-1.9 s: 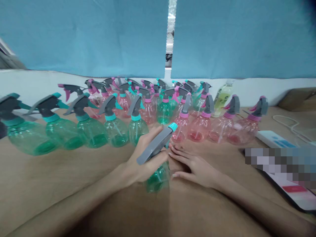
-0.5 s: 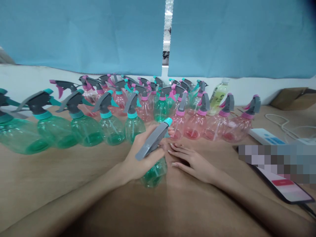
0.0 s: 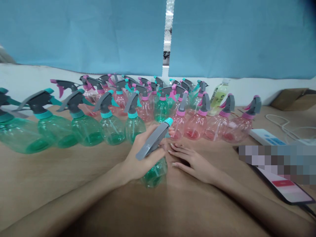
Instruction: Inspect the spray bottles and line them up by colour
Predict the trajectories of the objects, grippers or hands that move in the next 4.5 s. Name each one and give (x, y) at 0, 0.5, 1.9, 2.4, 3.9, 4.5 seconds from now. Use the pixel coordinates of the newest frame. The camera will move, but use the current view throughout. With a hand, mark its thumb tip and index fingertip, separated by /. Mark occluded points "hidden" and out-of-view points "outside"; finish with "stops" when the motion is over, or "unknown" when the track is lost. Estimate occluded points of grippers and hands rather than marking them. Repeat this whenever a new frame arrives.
left hand: (165, 149)/(170, 137) (164, 148)/(169, 137) (165, 146)/(163, 143) (165, 146)/(162, 142) (164, 145)/(163, 143) (162, 146)/(165, 143)

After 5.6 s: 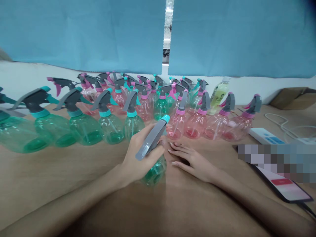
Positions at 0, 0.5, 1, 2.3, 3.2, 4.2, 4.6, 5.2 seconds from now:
left hand: (162, 144)/(164, 140) (165, 146)/(169, 133) (163, 151)/(169, 130) (164, 150)/(171, 133) (163, 149)/(168, 127) (165, 149)/(169, 131) (162, 149)/(166, 138) (164, 146)/(168, 130)

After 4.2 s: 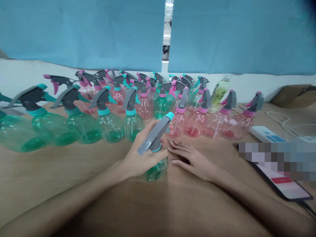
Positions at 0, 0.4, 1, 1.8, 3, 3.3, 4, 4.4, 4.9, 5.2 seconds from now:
green spray bottle with grey trigger head: (156, 154) (154, 155) (155, 155) (152, 163) (155, 120) (157, 117) stops
pink spray bottle with grey trigger head: (179, 117) (179, 117) (179, 117) (179, 117) (179, 117) (179, 117) (177, 117) (179, 125) (170, 159) (149, 173)
left hand: (164, 148)/(169, 130) (161, 148)/(166, 137) (163, 145)/(168, 129) (176, 155)/(165, 120) (145, 169)/(151, 159) (153, 158)/(158, 152) (171, 149)/(172, 148) (170, 143)/(170, 143) (190, 149)/(179, 122) (160, 155)/(160, 136)
right hand: (174, 164)/(168, 149) (174, 164)/(168, 149) (174, 165)/(168, 150) (146, 182)/(153, 146) (154, 129)/(162, 113) (176, 126)/(177, 120) (173, 123)/(181, 116) (174, 130)/(183, 123) (161, 180)/(169, 155) (149, 212)/(152, 160)

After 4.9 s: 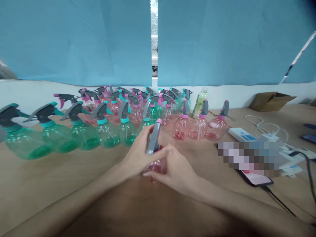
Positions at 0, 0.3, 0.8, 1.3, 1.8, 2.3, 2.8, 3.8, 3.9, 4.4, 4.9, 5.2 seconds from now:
pink spray bottle with grey trigger head: (155, 156) (138, 167) (134, 159) (142, 158) stops
left hand: (167, 146)/(161, 127) (145, 152)/(146, 138) (141, 151)/(148, 138) (151, 149)/(154, 145) (153, 150)/(159, 134) (154, 149)/(159, 131) (153, 148)/(160, 132) (155, 147)/(159, 132) (155, 146)/(159, 133) (152, 148)/(154, 141) (154, 150)/(159, 139) (154, 150)/(160, 136)
right hand: (147, 172)/(156, 154) (137, 195)/(141, 158) (167, 169)/(163, 152) (166, 167)/(163, 151) (167, 166)/(163, 151) (168, 165)/(164, 151) (168, 165)/(164, 151) stops

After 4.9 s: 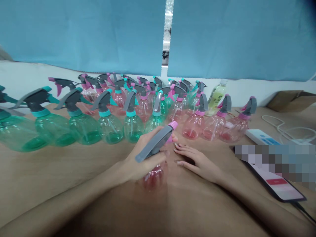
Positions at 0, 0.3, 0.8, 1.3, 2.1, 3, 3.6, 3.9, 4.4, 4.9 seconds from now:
left hand: (169, 154)/(175, 140) (170, 153)/(176, 135) (165, 156)/(178, 130) (167, 155)/(177, 133) (164, 151)/(169, 145) (164, 150)/(168, 146) (162, 153)/(171, 140) (163, 152)/(171, 141) (163, 153)/(174, 136) (164, 154)/(173, 138)

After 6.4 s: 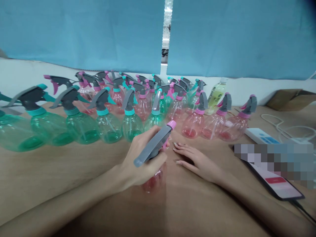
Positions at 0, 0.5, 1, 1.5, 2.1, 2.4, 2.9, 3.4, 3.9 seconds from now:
pink spray bottle with grey trigger head: (153, 164) (154, 162) (155, 162) (154, 162) (154, 162) (154, 162) (153, 162) (156, 160) (162, 154)
left hand: (161, 151)/(165, 148) (162, 154)/(171, 139) (162, 153)/(171, 139) (163, 152)/(172, 138) (164, 152)/(171, 139) (164, 152)/(171, 138) (164, 151)/(165, 147) (166, 151)/(170, 141) (169, 144)/(173, 135)

